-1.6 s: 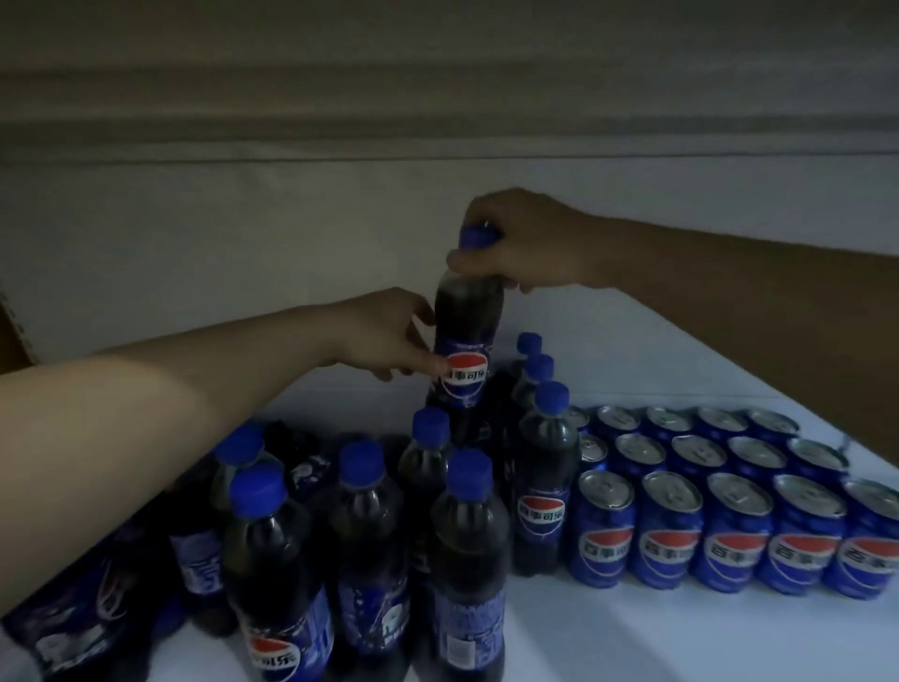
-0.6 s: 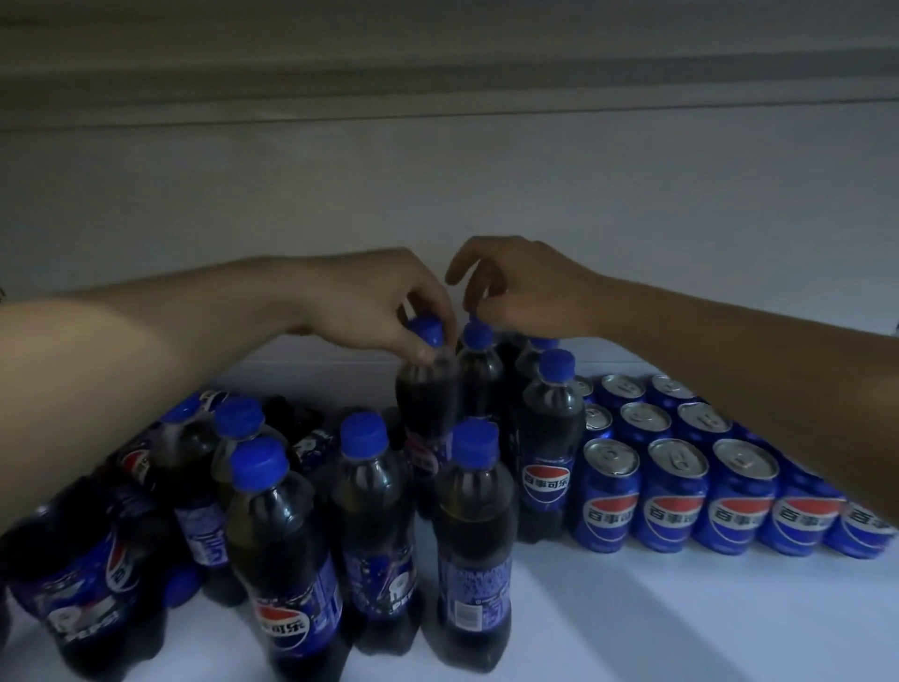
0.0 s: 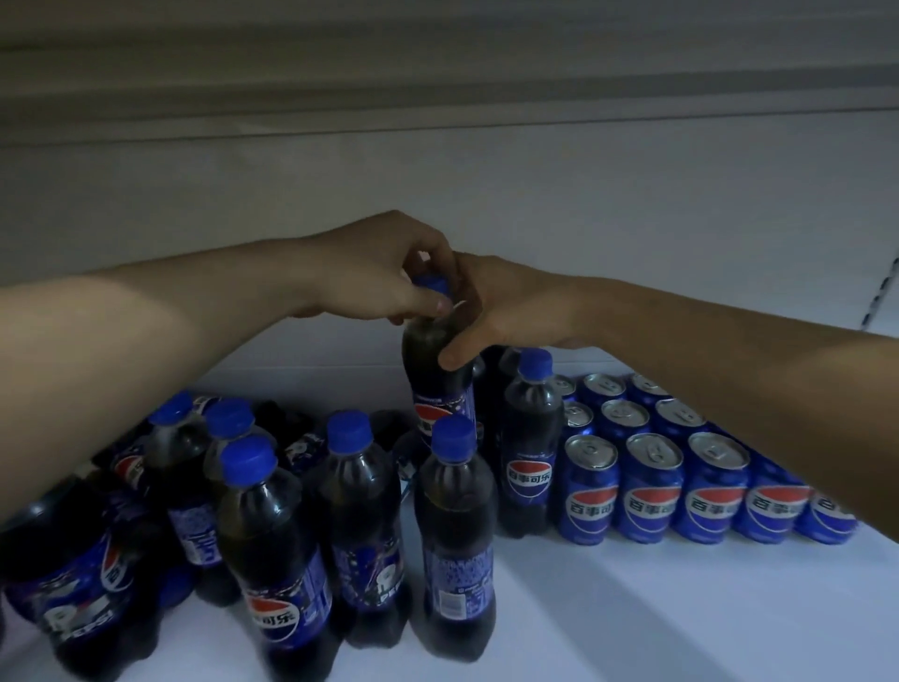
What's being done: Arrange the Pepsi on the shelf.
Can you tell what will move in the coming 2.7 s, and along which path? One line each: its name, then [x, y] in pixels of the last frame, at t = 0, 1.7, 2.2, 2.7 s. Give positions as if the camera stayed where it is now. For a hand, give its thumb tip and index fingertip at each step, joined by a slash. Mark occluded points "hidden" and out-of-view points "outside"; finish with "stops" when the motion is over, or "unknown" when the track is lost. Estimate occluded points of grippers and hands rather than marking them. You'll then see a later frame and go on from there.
Pepsi bottle with blue cap: [438, 380] [467, 445] stops
Pepsi bottle with blue cap: hidden [307, 424] [318, 387] [328, 352]
left hand: [452, 309]/[457, 288] [292, 386]/[303, 377] unknown

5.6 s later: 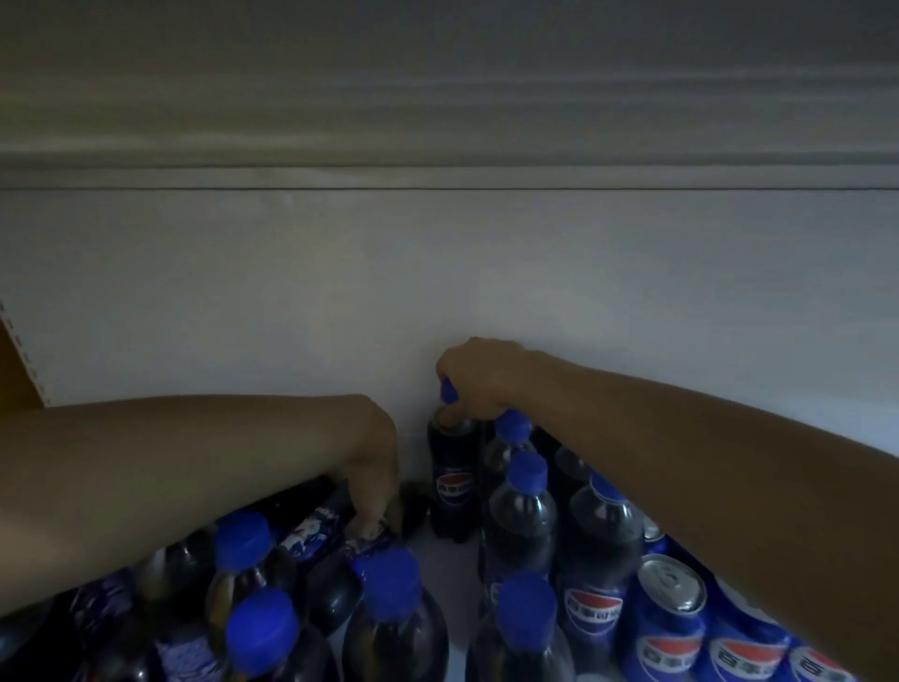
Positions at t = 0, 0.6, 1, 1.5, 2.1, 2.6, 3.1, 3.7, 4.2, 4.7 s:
Pepsi bottle with blue cap: [452, 464] outside stops
Pepsi bottle with blue cap: [521, 647] outside [559, 553] [450, 415] [453, 466] [449, 509] [404, 475] stops
Pepsi bottle with blue cap: [393, 633] [393, 633] [393, 633] [393, 633] [393, 633] [393, 633] [393, 633] [420, 580] [423, 484] [451, 532]
right hand: [444, 420]/[459, 387] outside/[480, 642] [527, 406]/[550, 396] [449, 300]/[453, 284] [413, 370]/[445, 371] [430, 442]/[451, 418] [393, 431]/[409, 444] [371, 493]/[394, 475] [380, 404]/[372, 386] [409, 474]/[419, 441]

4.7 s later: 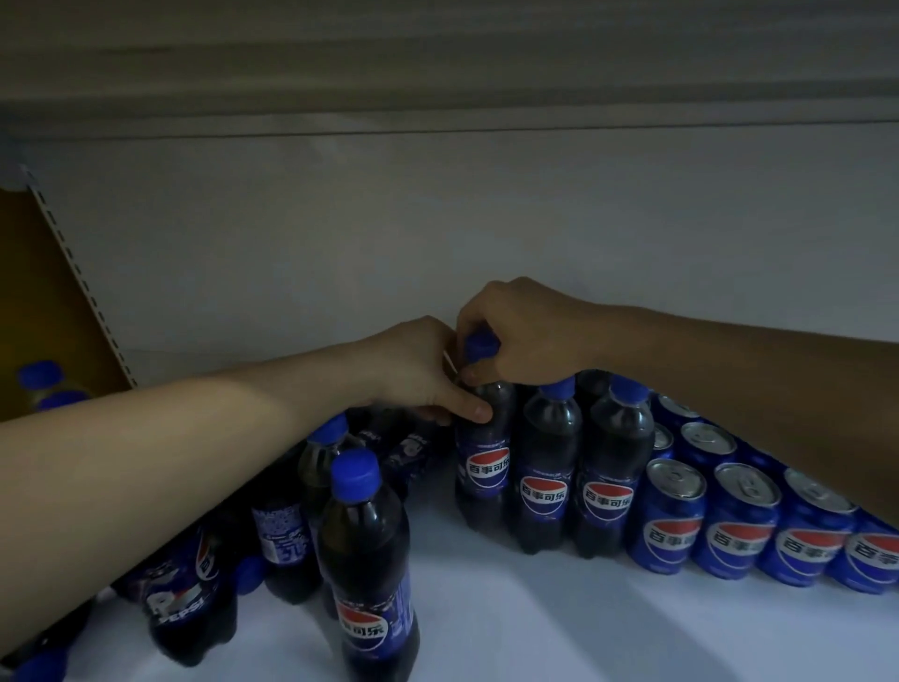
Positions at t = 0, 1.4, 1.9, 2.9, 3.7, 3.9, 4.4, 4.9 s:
Pepsi bottle with blue cap: [485, 436] [486, 459] stops
Pepsi bottle with blue cap: hidden [418, 429] [384, 396] [404, 305] [426, 381] [425, 384] [430, 326] [430, 326]
Pepsi bottle with blue cap: [323, 478] [323, 478] [323, 478] [323, 478] [323, 478] [323, 478] [310, 503] [375, 380]
left hand: [488, 418]/[474, 392] [325, 416]/[342, 432] [304, 415]/[313, 430] [407, 275]/[414, 254] [364, 374]/[378, 352] [360, 379]/[374, 364] [306, 364]/[314, 378] [384, 375]/[384, 349]
right hand: [453, 379]/[458, 356] [369, 477]/[355, 454] [360, 407]/[355, 336] [360, 197]/[401, 211] [414, 346]/[413, 333] [415, 347]/[413, 331] [303, 445]/[300, 430] [338, 301]/[397, 292]

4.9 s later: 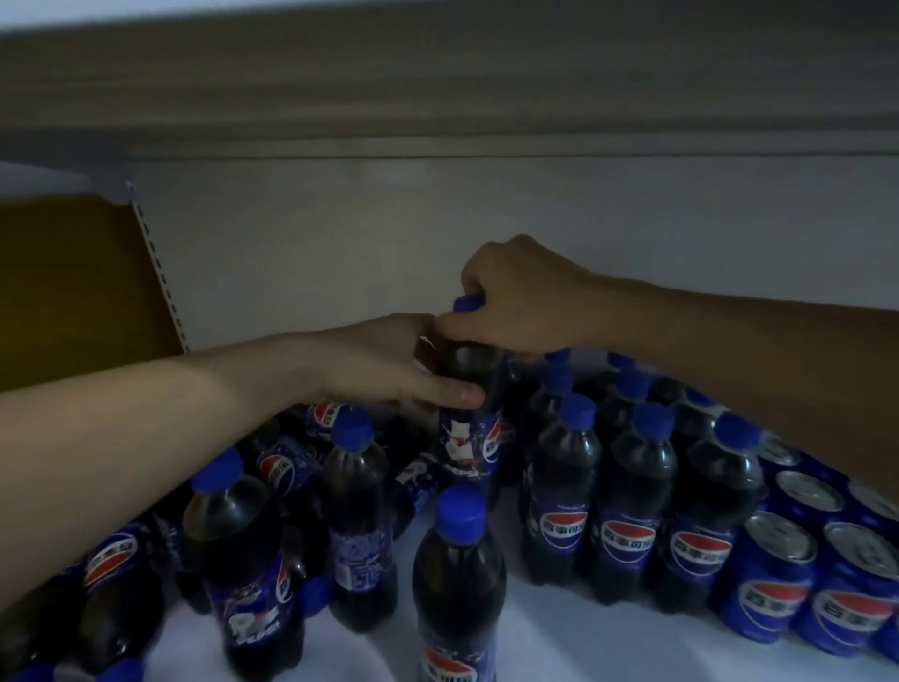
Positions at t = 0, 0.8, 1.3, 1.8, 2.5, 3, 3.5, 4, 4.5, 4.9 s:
Pepsi bottle with blue cap: [472, 408] [501, 424] [502, 439] [496, 383] stops
Pepsi bottle with blue cap: [459, 598] [459, 598] [459, 598] [463, 607] [479, 527] [495, 465] [498, 461] [489, 488] stops
Pepsi bottle with blue cap: [414, 481] [414, 481] [414, 481] [414, 481] [414, 481] [414, 481] [414, 481] [414, 481] [414, 481] [438, 472]
Pepsi bottle with blue cap: [242, 570] [242, 570] [242, 570] [242, 570] [242, 570] [242, 570] [242, 570] [242, 570] [242, 570] [251, 531]
left hand: [485, 404]/[476, 374] [501, 414]/[501, 394] [499, 432]/[507, 401] [427, 360]/[442, 349] [505, 590]/[468, 512] [518, 541]/[480, 474] [536, 557]/[484, 486] [422, 615]/[405, 555] [253, 644]/[221, 614] [307, 584]/[232, 511]
right hand: [435, 324]/[495, 317] [494, 363]/[481, 347] [495, 383]/[484, 358] [455, 520]/[420, 473] [474, 471]/[445, 432] [559, 567]/[561, 561] [532, 576]/[535, 554] [470, 600]/[472, 567] [400, 561]/[398, 495] [379, 530]/[374, 492]

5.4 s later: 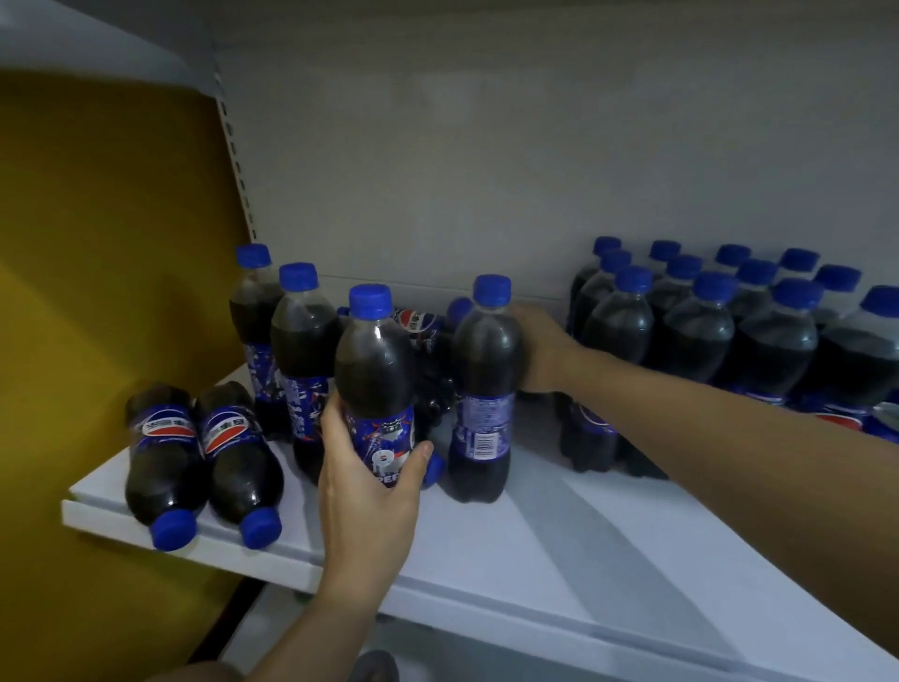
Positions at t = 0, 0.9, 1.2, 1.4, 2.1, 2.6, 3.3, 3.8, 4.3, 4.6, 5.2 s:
Pepsi bottle with blue cap: [485, 337] [524, 334] [540, 354] [544, 349] [539, 335] [545, 316] [553, 245] stops
Pepsi bottle with blue cap: [486, 389] [486, 389] [494, 394] [492, 395] [492, 394] [496, 391] [510, 381] [510, 365] [537, 334] [537, 333] [551, 273]
Pepsi bottle with blue cap: [377, 394] [390, 411] stops
left hand: [431, 449]/[357, 379] [450, 279]/[432, 206] [551, 312]/[524, 314] [526, 330]/[545, 313] [524, 328]/[546, 312] [523, 335]/[544, 313] [557, 290]/[507, 296] [528, 446]/[495, 401] [554, 401]/[520, 361] [549, 403]/[519, 364] [511, 423]/[511, 388]
right hand: [470, 366]/[471, 343] [498, 273]/[524, 272] [522, 268]/[565, 270] [536, 293]/[537, 276] [529, 279]/[526, 266] [544, 273]/[537, 254] [558, 374]/[564, 344] [611, 455]/[606, 431] [623, 453]/[611, 430] [621, 453]/[610, 428] [531, 425]/[526, 396]

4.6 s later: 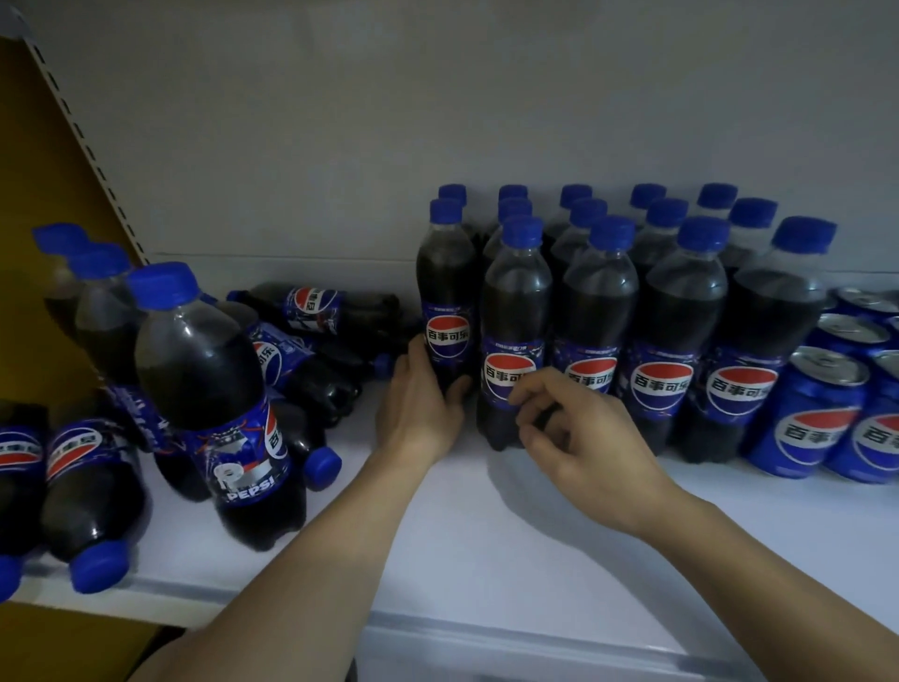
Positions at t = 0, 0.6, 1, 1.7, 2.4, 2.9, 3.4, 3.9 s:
Pepsi bottle with blue cap: [448, 302] [443, 230] stops
Pepsi bottle with blue cap: [218, 411] [218, 411] [199, 424] [411, 337] [444, 332] [390, 327] stops
Pepsi bottle with blue cap: [315, 308] [315, 308] [315, 308] [315, 308] [315, 308] [315, 308] [313, 308] [310, 231]
left hand: [465, 378]/[431, 339] [376, 418]/[376, 376] [192, 466]/[154, 385] [460, 402]/[411, 344] [451, 404]/[424, 348] [339, 389]/[329, 335] [356, 415]/[343, 369] [361, 323]/[272, 265]
right hand: [528, 430]/[512, 406] [408, 416]/[393, 385] [175, 508]/[223, 403] [476, 444]/[469, 390] [522, 461]/[514, 424] [338, 330]/[314, 294] [307, 343]/[320, 289] [266, 262]/[315, 233]

